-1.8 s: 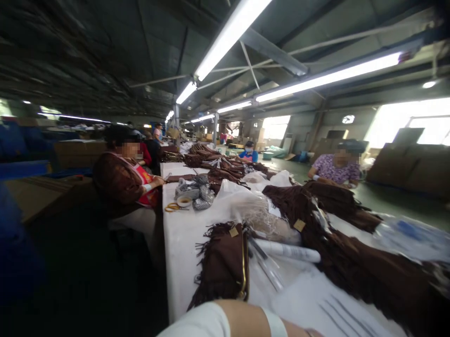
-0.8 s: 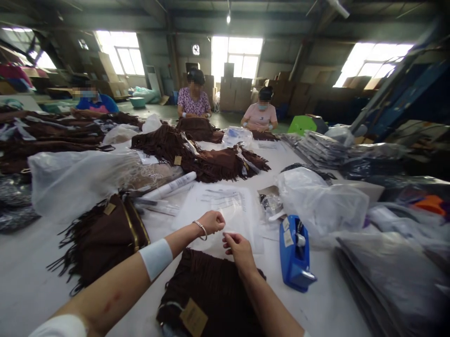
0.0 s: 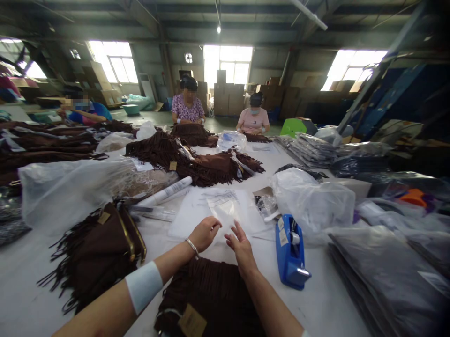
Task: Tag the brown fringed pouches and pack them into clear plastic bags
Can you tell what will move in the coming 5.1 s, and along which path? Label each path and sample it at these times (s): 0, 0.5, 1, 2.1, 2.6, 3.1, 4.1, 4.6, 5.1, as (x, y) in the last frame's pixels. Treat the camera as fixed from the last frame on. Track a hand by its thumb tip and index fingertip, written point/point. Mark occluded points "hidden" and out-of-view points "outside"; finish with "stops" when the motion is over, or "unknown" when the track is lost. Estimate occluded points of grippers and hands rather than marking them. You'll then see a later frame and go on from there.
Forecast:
brown fringed pouch: (207, 301) (207, 301) (207, 301) (207, 301) (207, 301) (207, 301) (203, 322) hidden hidden
clear plastic bag: (219, 212) (220, 211) (223, 213) (218, 226) (228, 229) (227, 239) (213, 309) (233, 289) (225, 261)
left hand: (221, 227)/(222, 229) (223, 221)/(224, 224) (224, 224)/(222, 228) (187, 233)/(190, 227) (198, 230)/(203, 228) (193, 246)/(196, 243) outside (124, 282)/(133, 276) (145, 281)/(153, 274)
right hand: (230, 233)/(236, 221) (227, 233)/(230, 218) (231, 223)/(230, 226) (260, 242)/(254, 236) (273, 254)/(278, 241) (260, 273)/(257, 274) unknown

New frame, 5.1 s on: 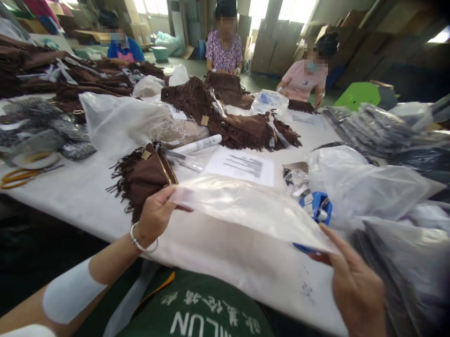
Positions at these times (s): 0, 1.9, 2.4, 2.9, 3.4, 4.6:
clear plastic bag: (250, 211) (241, 215) stops
small translucent plastic packet: hidden hidden hidden (305, 215) (256, 249) (250, 205)
right hand: (330, 250)/(324, 231) (346, 182)/(342, 183) (377, 183)/(367, 182) (299, 226)/(292, 221) (260, 252)/(255, 252) (357, 190)/(368, 183)

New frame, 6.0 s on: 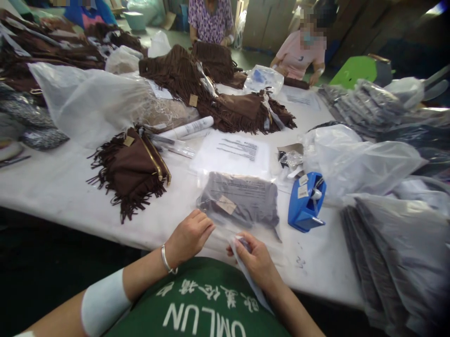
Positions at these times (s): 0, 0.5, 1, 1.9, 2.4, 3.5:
clear plastic bag: (238, 211) (236, 207) (235, 210) (237, 206) (235, 210) (226, 214)
small translucent plastic packet: (243, 260) hidden hidden (240, 199) stops
left hand: (214, 227)/(212, 232) (213, 225)/(216, 224) (185, 238)/(205, 232) (213, 234)/(227, 226) (204, 240)/(218, 227) (192, 231)/(206, 230)

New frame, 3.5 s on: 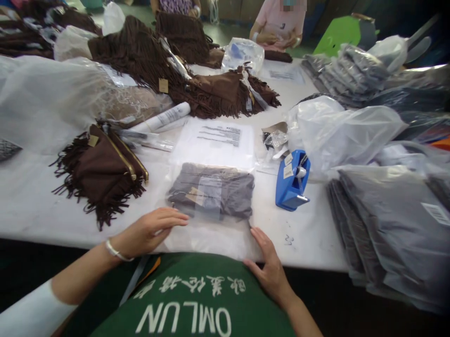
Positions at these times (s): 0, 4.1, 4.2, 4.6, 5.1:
right hand: (250, 256)/(254, 231) (254, 254)/(253, 240) (254, 253)/(257, 235) (258, 248)/(244, 223) (256, 240)/(233, 224)

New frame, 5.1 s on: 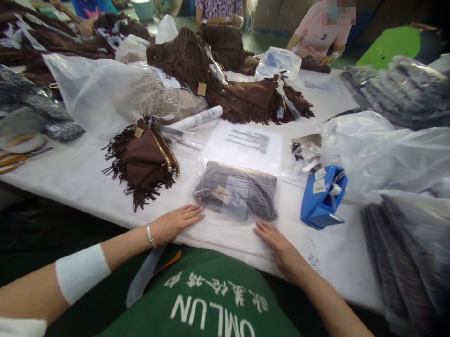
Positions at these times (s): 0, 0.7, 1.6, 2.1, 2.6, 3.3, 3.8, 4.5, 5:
brown fringed pouch: (236, 192) (236, 192) (235, 208) (234, 206) (231, 204) (231, 205) (237, 206) (233, 204) (232, 205)
strip of clear tape: hidden hidden hidden hidden hidden (346, 210) (307, 218) (261, 186) (235, 195)
left hand: (180, 226)/(206, 217) (184, 224)/(196, 222) (233, 203)/(228, 205) (233, 206)/(227, 207) (234, 205)/(228, 207) (233, 205)/(228, 207) (232, 205)/(227, 207) (232, 205)/(227, 207) (212, 209)/(209, 207)
right hand: (279, 251)/(256, 230) (278, 246)/(265, 237) (277, 228)/(272, 237) (285, 227)/(282, 233) (348, 212)/(335, 209) (347, 216)/(359, 207) (302, 226)/(318, 208) (260, 198)/(262, 174) (260, 193)/(257, 192)

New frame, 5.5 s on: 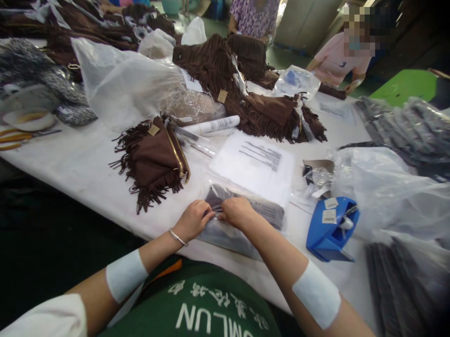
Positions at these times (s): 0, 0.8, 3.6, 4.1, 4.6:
brown fringed pouch: (153, 159) (153, 159) (151, 165) (149, 165) (215, 194)
left hand: (214, 213)/(211, 216) (228, 211)/(233, 196) (173, 148)/(161, 132) (137, 136)/(133, 137) (188, 180)/(193, 181)
right hand: (219, 217)/(224, 212) (250, 212)/(253, 196) unknown

